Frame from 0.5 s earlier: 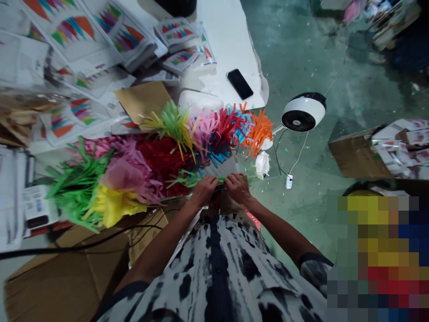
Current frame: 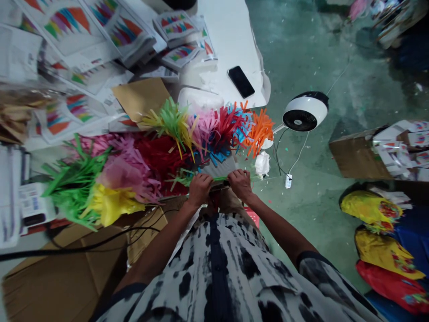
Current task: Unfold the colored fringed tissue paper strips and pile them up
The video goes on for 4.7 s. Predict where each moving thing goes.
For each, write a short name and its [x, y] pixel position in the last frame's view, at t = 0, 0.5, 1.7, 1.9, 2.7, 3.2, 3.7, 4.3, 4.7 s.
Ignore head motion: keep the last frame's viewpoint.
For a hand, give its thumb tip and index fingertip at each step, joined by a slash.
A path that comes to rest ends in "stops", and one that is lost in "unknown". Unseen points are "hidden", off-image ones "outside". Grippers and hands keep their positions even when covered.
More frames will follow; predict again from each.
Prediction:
light green fringed tissue paper strip: [220, 179] [219, 178] [221, 181] [221, 181] [218, 186] [219, 185] [217, 182] [213, 188] [206, 177]
left hand: [214, 181]/[213, 182] [212, 179]/[213, 176] [219, 182]/[220, 181] [219, 180]/[219, 179] [211, 177]/[207, 178] [215, 183]/[221, 180] [212, 187]/[216, 183] [210, 194]/[211, 195] [204, 180]/[206, 184]
right hand: [227, 178]/[229, 179] [228, 178]/[227, 177] [226, 180]/[226, 180] [226, 178]/[226, 179] [228, 177]/[231, 179] [225, 181]/[222, 180] [225, 184]/[222, 179] [218, 191]/[214, 186] [216, 177]/[210, 176]

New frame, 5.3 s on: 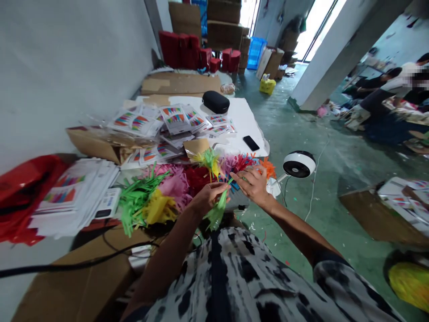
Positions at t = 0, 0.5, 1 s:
light green fringed tissue paper strip: [225, 191] [226, 190] [221, 180]
left hand: [228, 184]/[229, 188] [231, 184]/[229, 185] [222, 170]/[220, 172]
right hand: [237, 180]/[228, 176] [228, 177]/[229, 181] [224, 180]/[223, 183]

